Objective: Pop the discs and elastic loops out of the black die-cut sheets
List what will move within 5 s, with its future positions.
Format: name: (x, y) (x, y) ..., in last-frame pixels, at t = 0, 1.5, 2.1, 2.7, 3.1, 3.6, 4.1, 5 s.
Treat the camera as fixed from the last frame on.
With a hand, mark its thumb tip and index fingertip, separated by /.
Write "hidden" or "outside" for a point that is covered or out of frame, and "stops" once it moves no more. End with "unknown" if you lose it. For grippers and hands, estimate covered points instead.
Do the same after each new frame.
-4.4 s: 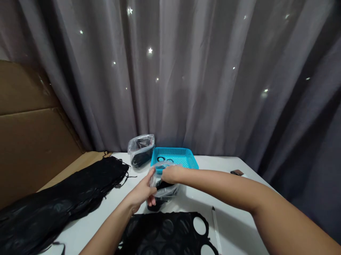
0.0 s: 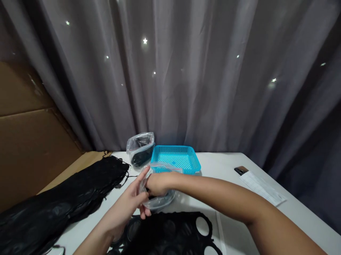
clear plastic bag of black loops: (159, 188) (207, 148) (213, 150) stops
black die-cut sheet: (166, 234) (166, 234) (166, 234) outside outside hidden outside (185, 227)
white pen-style cutter: (219, 228) (219, 228) (223, 227) (219, 229) (216, 231) outside (242, 216) outside
right hand: (145, 197)/(145, 196) (214, 150)/(216, 152) (220, 218)/(219, 213) (221, 214)/(219, 208) (205, 216)/(211, 219) outside (222, 198)/(234, 204) outside

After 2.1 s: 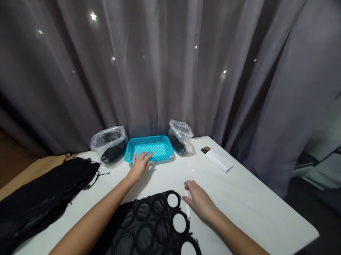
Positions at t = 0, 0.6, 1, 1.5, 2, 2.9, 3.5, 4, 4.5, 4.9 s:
black die-cut sheet: (148, 228) (137, 248) (138, 252) outside (152, 226) (153, 206) (152, 202) stops
white pen-style cutter: (187, 200) (183, 202) (181, 204) outside (197, 186) (210, 249) (183, 165) (179, 170) (179, 170) (179, 174)
left hand: (150, 162)/(152, 155) (101, 217)/(99, 214) (105, 214)/(101, 217) outside (123, 193)/(120, 197) outside/(157, 240) (172, 214)/(178, 192) (172, 221)/(179, 194) stops
right hand: (186, 193)/(185, 190) (184, 190)/(184, 186) (173, 196)/(178, 196) (200, 229)/(209, 240) (184, 177)/(193, 180) (195, 229)/(189, 225) (173, 167)/(174, 170) (172, 178)/(173, 178) (172, 178)/(173, 178) (171, 182)/(172, 183)

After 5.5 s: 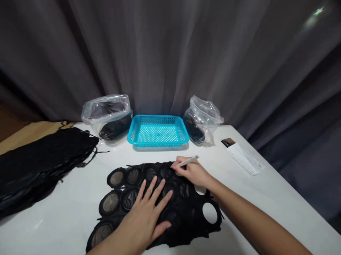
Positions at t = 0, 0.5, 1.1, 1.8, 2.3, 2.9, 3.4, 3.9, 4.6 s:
white pen-style cutter: (186, 162) (178, 164) (195, 151) (183, 188) (207, 169) (198, 183) (199, 184) (224, 167) (211, 216)
black fabric disc: (166, 173) (166, 173) (183, 147) hidden hidden hidden hidden hidden hidden
black fabric disc: hidden hidden (168, 194) (168, 194) (190, 164) hidden hidden hidden hidden
black fabric disc: (185, 191) (185, 191) (185, 191) (185, 191) (185, 191) (185, 191) (185, 191) (205, 161) hidden
left hand: (170, 222)/(177, 193) (166, 222)/(175, 195) (164, 223)/(172, 195) (158, 230)/(171, 207) (155, 227)/(170, 209) (173, 228)/(192, 211) (173, 226)/(191, 210) (174, 228)/(194, 213) outside/(199, 237)
right hand: (176, 164)/(177, 168) (167, 174)/(168, 176) (184, 151)/(182, 155) (170, 198)/(173, 200) (192, 170)/(190, 173) (187, 193)/(187, 194) (187, 193)/(189, 194) (209, 167)/(206, 170) (197, 226)/(200, 228)

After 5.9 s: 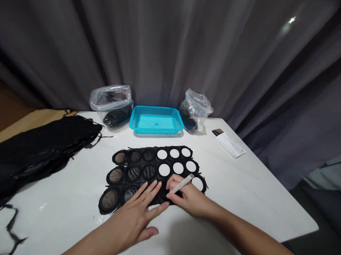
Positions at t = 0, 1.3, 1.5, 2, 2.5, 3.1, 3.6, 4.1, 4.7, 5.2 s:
white pen-style cutter: (181, 185) (165, 187) (163, 188) (163, 200) (175, 153) (159, 166) (191, 156) (219, 146) (193, 157) (220, 151)
black fabric disc: hidden (149, 197) (149, 197) (149, 196) (164, 166) hidden hidden (165, 165) (169, 165) (204, 156)
black fabric disc: (149, 172) (149, 172) (149, 172) (149, 172) (149, 172) (149, 172) (147, 176) (198, 153) (206, 154) hidden
left hand: (154, 228)/(170, 204) (137, 237)/(151, 207) (137, 237)/(152, 207) (136, 233)/(151, 206) (139, 235)/(152, 202) (137, 206)/(148, 184) (137, 205)/(147, 182) (136, 202)/(147, 184) (166, 157)/(167, 160) (142, 176)/(147, 162)
right hand: (169, 195)/(171, 196) (152, 198)/(152, 200) (150, 201)/(154, 203) (151, 205)/(151, 209) (162, 155)/(161, 159) (147, 176)/(151, 178) (148, 182)/(148, 184) (202, 146)/(206, 153) (176, 161)/(181, 164) (202, 150)/(207, 155)

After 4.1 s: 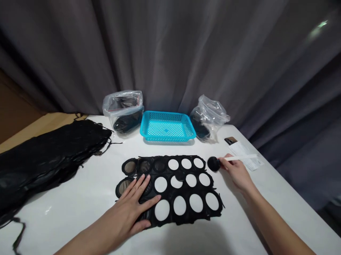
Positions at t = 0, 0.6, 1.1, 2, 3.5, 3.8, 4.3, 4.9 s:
white pen-style cutter: (239, 158) (212, 170) (240, 164) (168, 159) (153, 183) (165, 151) (137, 165) (136, 167)
black fabric disc: (180, 177) (183, 176) (221, 168) hidden hidden hidden hidden hidden
black fabric disc: (214, 164) (228, 168) hidden hidden hidden hidden hidden hidden
black fabric disc: (144, 166) (144, 166) (144, 166) (144, 166) (141, 171) (157, 147) hidden hidden
left hand: (149, 217)/(161, 198) (179, 167)/(180, 170) (154, 188)/(159, 172) (152, 193)/(159, 175) (140, 201)/(144, 178) (140, 202)/(142, 179) (127, 202)/(126, 181) (127, 203)/(126, 181)
right hand: (218, 156)/(222, 165) (194, 174)/(198, 177) (220, 161)/(225, 167) (158, 168)/(162, 169) (143, 174)/(143, 177) (156, 148)/(156, 153) (125, 175)/(128, 176) (125, 177)/(127, 178)

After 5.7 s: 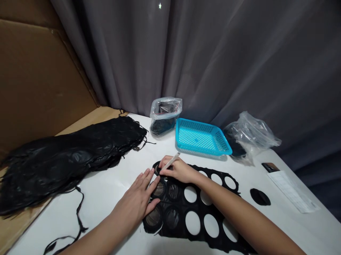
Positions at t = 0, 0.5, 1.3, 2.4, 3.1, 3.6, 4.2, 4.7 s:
white pen-style cutter: (169, 164) (169, 184) (174, 183) (193, 161) (193, 190) (188, 209) (231, 173) (194, 219)
black fabric disc: (158, 189) (158, 189) (158, 189) (178, 158) (183, 149) stops
black fabric disc: (173, 191) (173, 191) (173, 191) (173, 191) (173, 191) (173, 191) (206, 166) hidden
left hand: (158, 198)/(160, 178) (157, 197)/(159, 177) (158, 228)/(162, 206) (157, 226)/(159, 206) (166, 224)/(174, 201) (165, 223)/(174, 201) (163, 226)/(170, 204) outside/(175, 235)
right hand: (159, 173)/(160, 172) (160, 176)/(159, 178) (160, 193)/(161, 195) (180, 162)/(177, 165) (177, 195)/(181, 201) (176, 201)/(175, 204) (208, 171)/(205, 174) (178, 228)/(182, 234)

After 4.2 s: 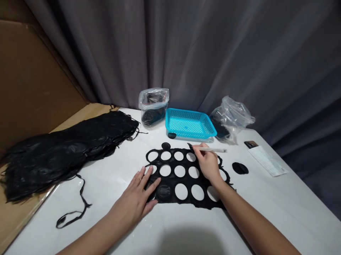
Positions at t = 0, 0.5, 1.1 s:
white pen-style cutter: (210, 149) (180, 188) (179, 191)
left hand: (156, 199)/(161, 181) (154, 221)/(165, 203) (153, 221)/(165, 202)
right hand: (191, 150)/(189, 154) (167, 197)/(170, 200) (165, 201)/(170, 205)

